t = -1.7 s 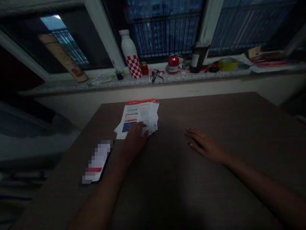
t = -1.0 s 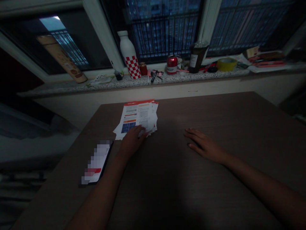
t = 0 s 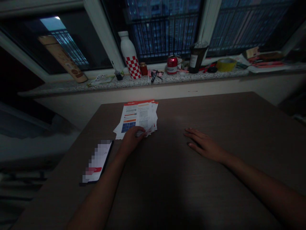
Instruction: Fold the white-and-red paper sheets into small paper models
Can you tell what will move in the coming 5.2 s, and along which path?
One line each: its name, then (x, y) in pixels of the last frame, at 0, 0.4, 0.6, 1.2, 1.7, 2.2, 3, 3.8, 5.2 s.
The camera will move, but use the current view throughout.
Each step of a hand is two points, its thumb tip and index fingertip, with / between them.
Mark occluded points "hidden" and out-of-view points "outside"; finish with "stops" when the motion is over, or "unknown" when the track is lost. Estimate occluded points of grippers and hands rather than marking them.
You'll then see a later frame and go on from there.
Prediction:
white-and-red printed paper sheet: (135, 119) (135, 118) (136, 116) (149, 124) (173, 132) (183, 126) (184, 125) (183, 123) (170, 127)
white-and-red printed paper sheet: hidden hidden hidden hidden (178, 158) (181, 150) (179, 147) (172, 141) (149, 116)
left hand: (144, 133)/(144, 131) (140, 128)/(140, 128) (140, 127)/(140, 127) (155, 137)/(157, 136) (170, 153)/(173, 153) (157, 143)/(159, 135) (154, 137)/(155, 134) (146, 133)/(147, 133) (146, 137)/(151, 131)
right hand: (190, 145)/(184, 135) (190, 145)/(183, 135) (190, 145)/(183, 135) (190, 144)/(184, 133) (187, 150)/(179, 141) (194, 139)/(193, 144) (198, 134)/(199, 139) (202, 133)/(200, 135) (181, 142)/(174, 131)

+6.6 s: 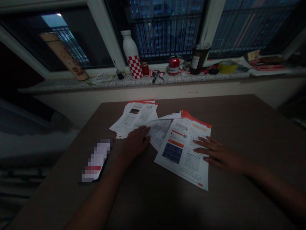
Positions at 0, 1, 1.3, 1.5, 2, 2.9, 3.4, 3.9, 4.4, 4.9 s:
white-and-red printed paper sheet: (185, 148) (201, 157) (201, 156) (200, 155) (188, 147) (180, 138) stops
white-and-red printed paper sheet: (162, 129) (166, 132) (166, 128) (165, 126) (142, 117) (141, 117) (141, 117) (139, 117) (136, 117) (136, 117)
left hand: (149, 136)/(150, 128) (149, 134)/(149, 125) (150, 134)/(147, 125) (148, 133)/(148, 124) (132, 127)/(127, 119) (171, 156)/(173, 141) (161, 139)/(165, 131) (152, 133)/(155, 129) (151, 131)/(152, 128) (169, 145)/(169, 133)
right hand: (206, 161)/(196, 152) (223, 169)/(210, 158) (224, 169)/(212, 158) (222, 168)/(210, 157) (207, 157)/(197, 149) (193, 148)/(184, 140) (188, 158)/(180, 144) (189, 157)/(181, 143) unknown

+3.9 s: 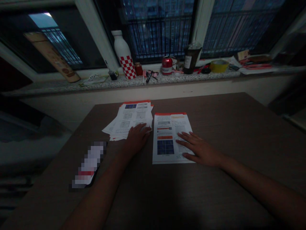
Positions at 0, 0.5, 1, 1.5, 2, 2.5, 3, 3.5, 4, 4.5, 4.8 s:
white-and-red printed paper sheet: (173, 137) (173, 136) (173, 136) (173, 136) (173, 136) (174, 134) (174, 137) (174, 142) (175, 144) stops
left hand: (148, 134)/(150, 130) (146, 132)/(148, 128) (165, 145)/(165, 133) (171, 156)/(168, 137) (169, 157)/(168, 139) (162, 151)/(167, 148) (161, 145)/(163, 144) (161, 143)/(163, 137) (161, 144)/(164, 137) (161, 142)/(164, 131) (161, 143)/(164, 135)

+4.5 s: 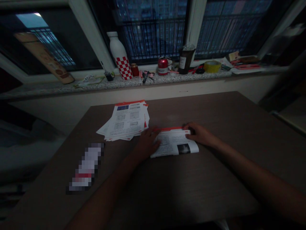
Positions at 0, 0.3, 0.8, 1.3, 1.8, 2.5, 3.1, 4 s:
left hand: (159, 141)/(161, 131) (159, 142)/(162, 134) (160, 143)/(159, 132) (159, 140)/(159, 134) (157, 139)/(158, 135) (156, 138)/(157, 135) stops

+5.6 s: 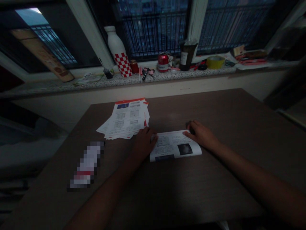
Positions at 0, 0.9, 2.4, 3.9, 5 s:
left hand: (156, 136)/(156, 135) (156, 138)/(165, 136) (174, 152)/(173, 137) (172, 152)/(173, 137) (166, 157)/(162, 137)
right hand: (185, 132)/(188, 130) (185, 132)/(187, 130) (185, 132)/(188, 130) (174, 152)/(173, 134) (182, 144)/(179, 130)

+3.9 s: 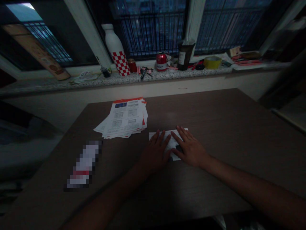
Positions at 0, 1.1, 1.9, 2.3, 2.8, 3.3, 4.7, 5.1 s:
white-and-red printed paper sheet: (172, 144) (169, 143) (166, 146) (167, 146) (167, 147) (164, 143) stops
left hand: (170, 151)/(171, 136) (164, 156)/(161, 136) (170, 161)/(176, 147) (171, 162)/(178, 149) (171, 162)/(179, 149) (170, 158)/(175, 145) (170, 158)/(172, 144) (170, 158)/(173, 144)
right hand: (172, 151)/(171, 133) (180, 143)/(177, 129) (180, 142)/(175, 137) (179, 140)/(179, 140) (176, 124)/(177, 125) (174, 127)/(175, 127) (184, 164)/(185, 163) (177, 140)/(177, 140)

